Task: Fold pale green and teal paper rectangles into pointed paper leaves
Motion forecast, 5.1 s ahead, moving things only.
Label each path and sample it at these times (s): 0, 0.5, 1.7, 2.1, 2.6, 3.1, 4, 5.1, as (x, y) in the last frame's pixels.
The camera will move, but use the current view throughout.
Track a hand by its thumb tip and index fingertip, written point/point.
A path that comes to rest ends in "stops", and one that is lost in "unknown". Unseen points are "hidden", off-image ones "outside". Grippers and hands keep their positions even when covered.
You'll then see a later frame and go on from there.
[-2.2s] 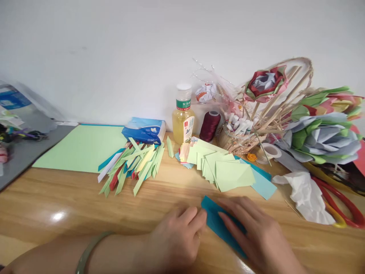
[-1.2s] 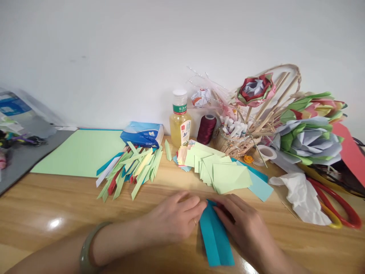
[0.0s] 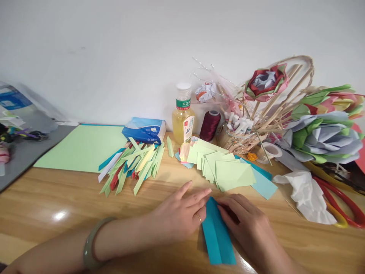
teal paper rectangle folded into a leaf: (217, 232) (218, 233) (218, 235) (214, 235) (202, 229) (201, 228) (218, 196) (216, 190)
left hand: (201, 217)/(205, 207) (202, 218)/(207, 207) (200, 218)/(209, 210) (202, 215)/(209, 207) (197, 212)/(210, 206) (195, 213)/(209, 206) (199, 209)/(208, 203) (200, 213)/(206, 204)
right hand: (222, 206)/(215, 205) (222, 212)/(215, 210) (227, 214)/(217, 216) (226, 214)/(214, 212) (234, 224)/(216, 224) unknown

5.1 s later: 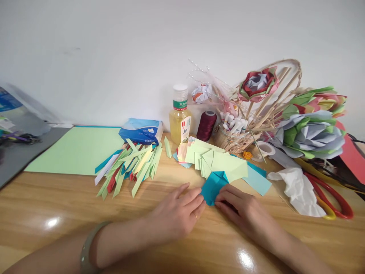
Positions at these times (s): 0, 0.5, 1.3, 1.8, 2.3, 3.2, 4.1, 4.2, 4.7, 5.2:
teal paper rectangle folded into a leaf: (213, 189) (210, 186) (210, 186) (209, 186) (210, 186) (213, 187) (218, 218) (218, 218) (217, 219) (215, 220)
right hand: (219, 201)/(216, 207) (217, 194)/(216, 201) (215, 195)/(216, 201) (216, 196)/(216, 201) (216, 195)/(216, 201) (229, 212)/(215, 204) (217, 197)/(214, 196) (217, 197)/(214, 195) (219, 197)/(211, 195) (220, 205)/(212, 202)

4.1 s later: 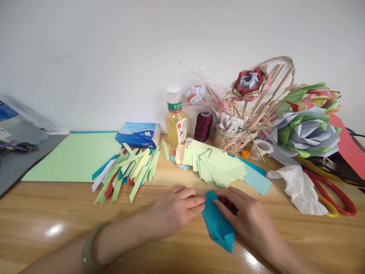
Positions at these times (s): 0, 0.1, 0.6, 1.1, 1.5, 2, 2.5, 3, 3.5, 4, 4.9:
teal paper rectangle folded into a leaf: (217, 221) (217, 221) (217, 222) (214, 224) (214, 224) (214, 225) (214, 226) (214, 226) (205, 218) (205, 203) (204, 200)
left hand: (200, 210)/(208, 206) (199, 210)/(208, 204) (199, 208)/(206, 205) (200, 209)/(205, 204) (201, 210)/(206, 205) (203, 212)/(209, 206) (199, 211)/(209, 207) (196, 207)/(209, 207) (198, 209)/(207, 209) (196, 210)/(199, 212) (192, 206)/(196, 210)
right hand: (216, 199)/(213, 198) (216, 199)/(213, 197) (217, 199)/(210, 197) (219, 208)/(211, 204) (219, 211)/(210, 205) (218, 211)/(209, 208) (223, 205)/(208, 201) (230, 215)/(218, 215) (221, 213)/(215, 214) (223, 208)/(219, 206) (217, 202)/(218, 210)

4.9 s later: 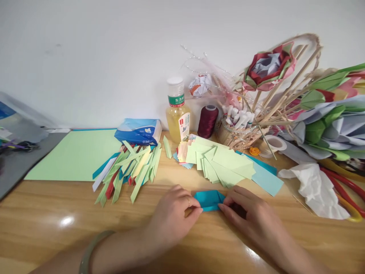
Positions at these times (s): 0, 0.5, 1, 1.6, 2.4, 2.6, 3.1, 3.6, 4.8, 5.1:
teal paper rectangle folded into a leaf: (209, 201) (210, 201) (210, 201) (209, 202) (208, 204) (207, 203) (214, 213) (209, 207) (205, 201) (204, 199)
left hand: (197, 207)/(200, 212) (194, 205)/(198, 209) (195, 203)/(198, 208) (198, 218)/(213, 206) (184, 218)/(195, 210) (184, 216)/(193, 209) (207, 231)/(207, 219) (199, 214)/(200, 198) (189, 205)/(191, 212) (191, 203)/(192, 207)
right hand: (223, 203)/(225, 211) (225, 205)/(227, 213) (224, 203)/(228, 212) (225, 203)/(228, 213) (233, 204)/(228, 212) (230, 207)/(222, 205) (225, 219)/(215, 216) (224, 213)/(212, 198) (221, 207)/(216, 208) (220, 201)/(217, 207)

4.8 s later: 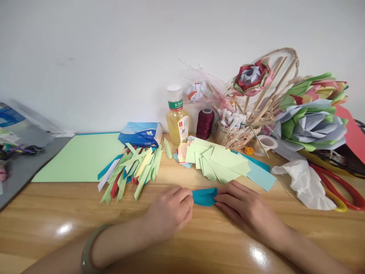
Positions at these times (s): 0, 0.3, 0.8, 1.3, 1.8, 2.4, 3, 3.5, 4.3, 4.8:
left hand: (189, 201)/(191, 207) (191, 200)/(192, 203) (191, 198)/(194, 200) (192, 199)/(193, 201) (192, 199)/(198, 199) (194, 211)/(202, 202) (191, 216)/(198, 201) (192, 218)/(196, 206) (192, 220)/(197, 204) (191, 221)/(195, 207)
right hand: (219, 201)/(214, 203) (218, 197)/(215, 202) (217, 194)/(216, 199) (216, 193)/(217, 197) (217, 197)/(209, 193) (215, 212)/(202, 198) (216, 219)/(204, 196) (211, 237)/(195, 212) (213, 230)/(203, 208) (203, 243)/(192, 205)

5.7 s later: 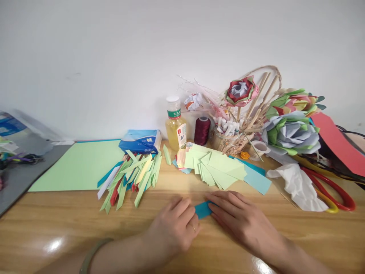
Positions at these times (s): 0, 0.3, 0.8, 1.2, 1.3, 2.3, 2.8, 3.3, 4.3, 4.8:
teal paper rectangle folded into a leaf: (202, 209) (204, 211) (203, 213) (206, 213) (206, 212) (200, 211) (201, 210) (199, 210) (205, 205) (166, 158)
left hand: (199, 219)/(194, 221) (195, 207)/(196, 214) (195, 215)/(192, 212) (193, 210)/(192, 216) (192, 206)/(193, 218) (186, 229)/(190, 224) (177, 226)/(188, 223) unknown
right hand: (216, 212)/(209, 210) (212, 205)/(211, 211) (214, 206)/(214, 213) (215, 211)/(213, 213) (216, 210)/(211, 211) (226, 211)/(213, 205) (227, 219)/(208, 205) (211, 251)/(192, 217) (231, 209)/(218, 202) (242, 185)/(233, 178)

